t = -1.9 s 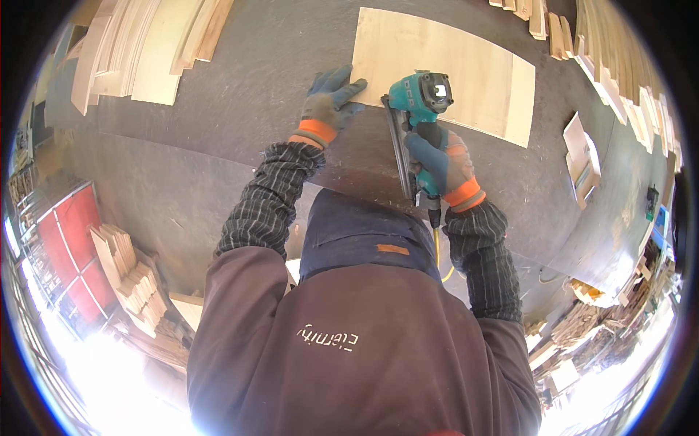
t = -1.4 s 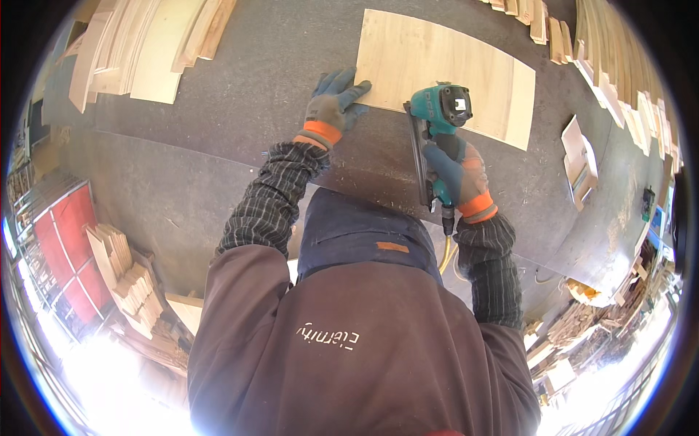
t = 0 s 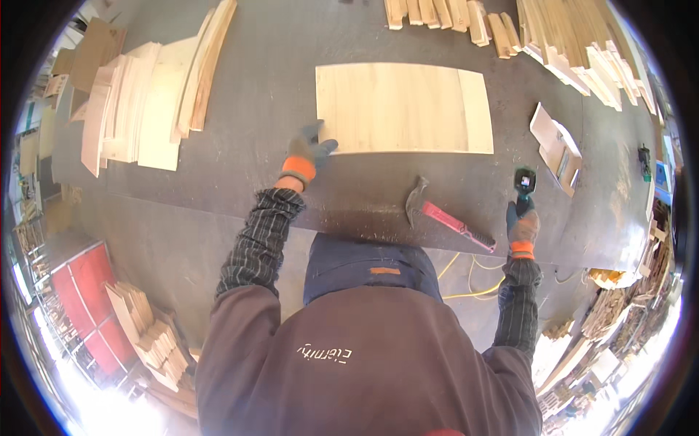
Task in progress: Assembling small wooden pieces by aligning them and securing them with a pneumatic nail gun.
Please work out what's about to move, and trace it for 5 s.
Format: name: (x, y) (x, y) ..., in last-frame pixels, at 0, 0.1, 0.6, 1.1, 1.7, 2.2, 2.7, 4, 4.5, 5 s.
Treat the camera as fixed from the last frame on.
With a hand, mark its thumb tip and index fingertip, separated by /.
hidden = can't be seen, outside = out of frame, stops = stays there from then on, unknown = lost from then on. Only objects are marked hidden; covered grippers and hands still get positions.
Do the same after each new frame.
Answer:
plywood panel: (404, 108) (404, 108) (404, 108) (404, 108) (404, 108) (433, 113) (421, 132) (416, 157) (414, 157) (410, 160)
teal pneumatic nail gun: (524, 190) (520, 199) (507, 208) (510, 212) (519, 202) (520, 209) stops
short wooden block: (393, 12) (393, 12) (393, 12) outside (344, 97) (351, 103) (346, 139) (341, 175) (338, 173) (333, 171)
left hand: (334, 148)/(328, 126) (339, 140)/(328, 123) (379, 61)/(364, 56) (390, 15)/(379, 17) (350, 122)/(352, 116) (359, 133)/(372, 123) (360, 168)/(377, 171) (361, 208)/(378, 195) (354, 203)/(374, 201) (347, 193)/(363, 204)
right hand: (512, 204)/(518, 196) (516, 210)/(522, 209) (500, 224)/(499, 228) (503, 217)/(528, 207) (499, 197)/(523, 176) (431, 158)/(432, 123) (421, 186)/(428, 151) (410, 212)/(423, 171) stops

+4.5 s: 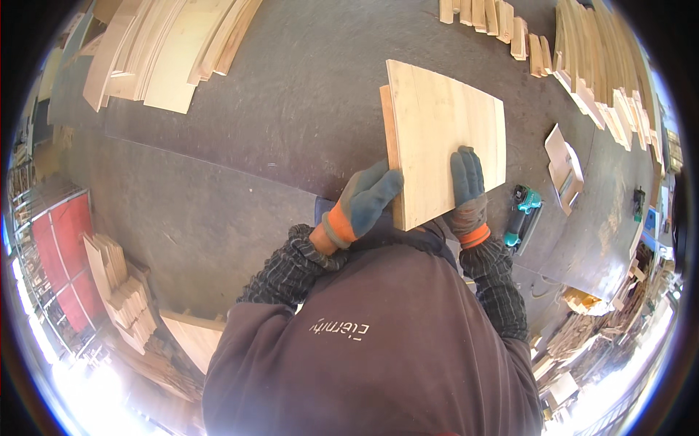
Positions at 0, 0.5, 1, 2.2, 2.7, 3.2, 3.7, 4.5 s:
plywood panel: (448, 142) (445, 144) (439, 145) (438, 124) (439, 125) (434, 151) stops
teal pneumatic nail gun: (523, 215) (523, 215) (523, 215) (463, 192) (454, 193) (464, 153) (441, 128) (450, 159)
short wooden block: (389, 137) (387, 134) (376, 135) (379, 130) (379, 130) (377, 137) (377, 141) (373, 144)
left hand: (400, 171)/(409, 174) (394, 159)/(399, 175) (394, 159)/(390, 174) (397, 145)/(391, 166) (401, 144)/(397, 166) (400, 160)/(398, 175) (401, 161)/(401, 179) (397, 165)/(400, 175)
right hand: (437, 190)/(456, 155) (438, 191)/(454, 155) (463, 203)/(489, 171) (484, 226)/(469, 208) (478, 225)/(459, 209) (483, 179)/(464, 164) (461, 144)/(457, 150) (469, 175)/(451, 172)

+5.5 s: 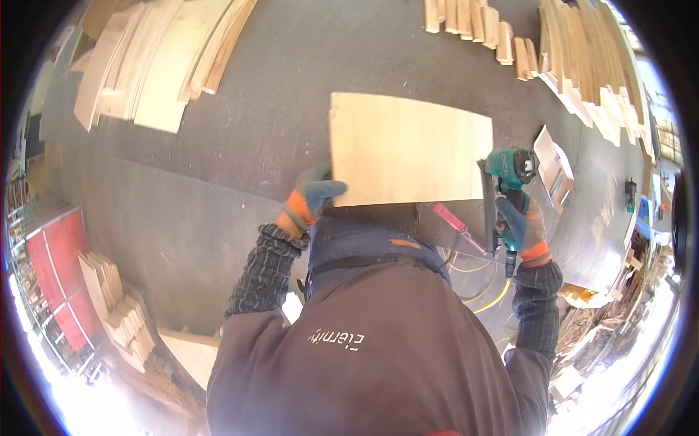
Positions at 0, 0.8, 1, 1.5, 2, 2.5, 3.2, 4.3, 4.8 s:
plywood panel: (411, 149) (392, 136) (398, 132) (363, 120) (383, 121) (425, 114) (443, 188) (441, 201) (436, 203)
teal pneumatic nail gun: (506, 187) (522, 206) stops
short wooden block: (431, 14) (431, 14) (431, 14) (426, 18) (491, 103) (501, 109) (498, 171) (487, 200) (485, 203)
left hand: (346, 181)/(355, 164) (294, 133)/(297, 127) (302, 139)/(304, 131) (271, 149)/(272, 141) (301, 137)/(298, 120) (380, 141)/(370, 102) (482, 127)/(464, 120) (497, 156)/(478, 149) (494, 163)/(475, 152)
right hand: (504, 203)/(497, 195) (502, 132)/(516, 122) (445, 59)/(458, 53) (439, 34)/(436, 33) (497, 130)/(485, 117) (496, 143)/(484, 125) (481, 227)/(467, 217) (466, 251)/(460, 233) (458, 258)/(459, 241)

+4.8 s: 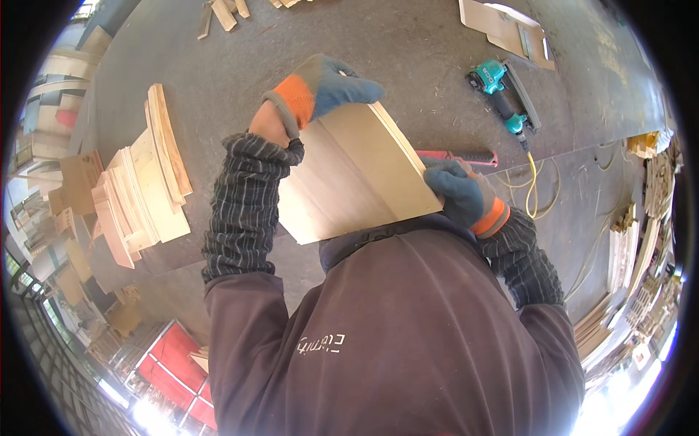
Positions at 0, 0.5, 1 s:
short wooden block: (398, 135) (392, 122) (388, 118)
left hand: (373, 93)/(360, 95) (385, 93)/(366, 96) (388, 89)/(372, 93)
right hand: (423, 204)/(415, 185) (418, 183)/(417, 135) (422, 178)/(414, 132)

